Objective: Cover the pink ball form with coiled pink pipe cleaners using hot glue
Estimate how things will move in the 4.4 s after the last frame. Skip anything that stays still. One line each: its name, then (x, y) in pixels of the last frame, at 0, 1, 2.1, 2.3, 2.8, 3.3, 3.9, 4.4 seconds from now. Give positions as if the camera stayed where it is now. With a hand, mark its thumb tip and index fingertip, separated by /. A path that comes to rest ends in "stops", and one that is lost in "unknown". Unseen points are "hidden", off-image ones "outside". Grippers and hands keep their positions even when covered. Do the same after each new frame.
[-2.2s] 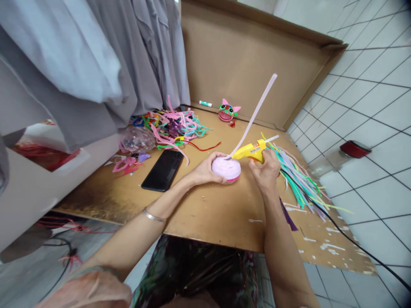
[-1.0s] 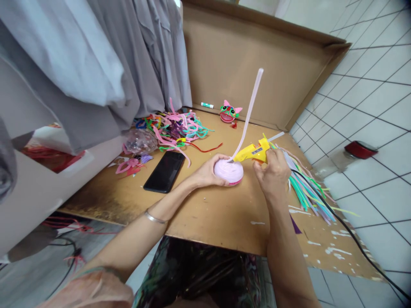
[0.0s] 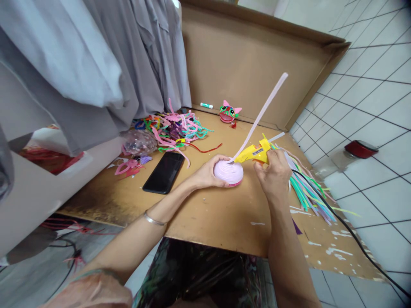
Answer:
yellow hot glue gun: (256, 152) (262, 158) (250, 167) (250, 168) (253, 165) (267, 168) (273, 173) (273, 173)
long pink pipe cleaner: (261, 115) (261, 123) (281, 137) (274, 138) (281, 144) (282, 146) (279, 142) (272, 136)
right hand: (259, 162)/(259, 156) (257, 164)/(259, 167) (252, 166)/(256, 165) (247, 172)/(256, 169) (259, 169)/(261, 163) (271, 171)/(274, 167) (239, 161)/(239, 166) (240, 162)/(241, 166)

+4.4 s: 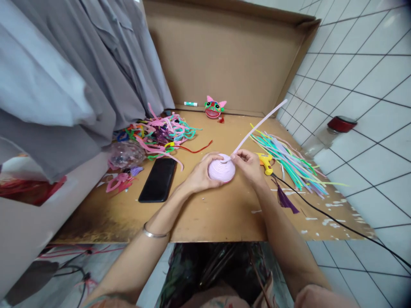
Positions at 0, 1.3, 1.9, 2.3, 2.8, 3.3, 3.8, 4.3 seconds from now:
left hand: (223, 183)/(224, 161) (218, 169)/(221, 161) (219, 166)/(220, 161) stops
right hand: (232, 156)/(233, 160) (227, 160)/(230, 163) (226, 162)/(229, 164) stops

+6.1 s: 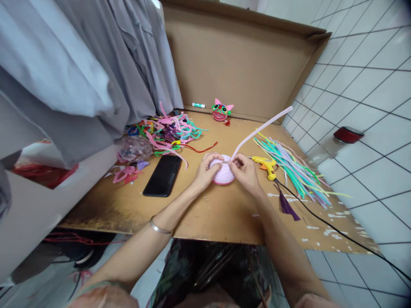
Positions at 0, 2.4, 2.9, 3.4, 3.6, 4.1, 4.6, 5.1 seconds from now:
long pink pipe cleaner: (259, 129) (273, 146) (265, 132) (243, 123) (227, 128) (224, 125) (228, 125) (231, 125)
right hand: (229, 163)/(232, 166) (235, 161)/(237, 162) (235, 159)/(235, 161) (231, 160)/(230, 161) (229, 161)/(227, 162) (228, 161)/(225, 160) (229, 162)/(227, 161) (231, 162)/(229, 161)

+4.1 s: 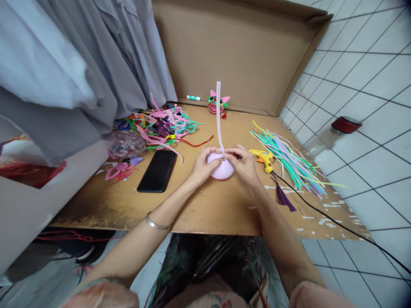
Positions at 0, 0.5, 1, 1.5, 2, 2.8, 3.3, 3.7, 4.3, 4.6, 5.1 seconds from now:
long pink pipe cleaner: (218, 117) (223, 116) (226, 117) (229, 116) (230, 115) (257, 127) (255, 123) (255, 123) (238, 114) (232, 114) (243, 114)
right hand: (224, 154)/(221, 154) (225, 156)/(223, 155) (227, 155)/(225, 154) (226, 155)/(225, 154) (224, 154)/(224, 154) (223, 156)/(228, 159) (222, 156)/(228, 158) (223, 156)/(227, 158) (224, 156)/(227, 155) (222, 156)/(226, 155) (226, 154)/(230, 156)

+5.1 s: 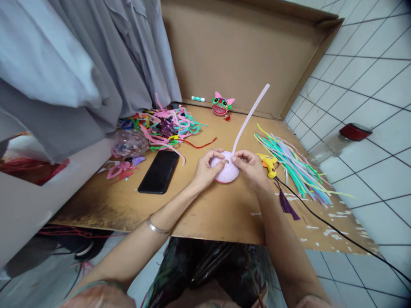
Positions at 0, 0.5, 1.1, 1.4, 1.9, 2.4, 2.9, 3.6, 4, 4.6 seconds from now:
long pink pipe cleaner: (249, 117) (244, 119) (235, 118) (235, 120) (241, 121) (245, 121) (241, 121) (235, 120) stops
left hand: (225, 163)/(223, 160) (226, 163)/(224, 160) (227, 164)/(224, 161) (225, 163)/(222, 159) (229, 170)/(227, 162) (228, 171)/(228, 164) (228, 171)/(228, 164) (230, 171)/(226, 160) (229, 171)/(229, 162) (226, 164)/(225, 164)

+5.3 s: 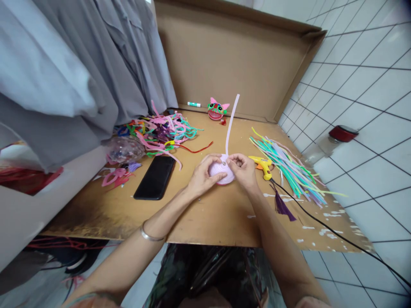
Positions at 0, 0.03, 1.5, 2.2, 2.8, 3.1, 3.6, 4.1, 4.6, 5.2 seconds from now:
left hand: (226, 175)/(222, 164) (226, 175)/(222, 164) (225, 173)/(224, 162) (228, 179)/(224, 165) (221, 164)/(221, 166) (222, 165)/(221, 165) (222, 165)/(220, 163) (218, 171)/(223, 165) (223, 172)/(222, 163) (228, 179)/(223, 163)
right hand: (227, 160)/(228, 162) (227, 160)/(228, 162) (228, 159)/(229, 161) (229, 158)/(230, 161) (227, 160)/(229, 162) (227, 160)/(229, 162) (227, 160)/(228, 162) (228, 159)/(229, 162) (250, 152)/(249, 154) (267, 162)/(271, 165)

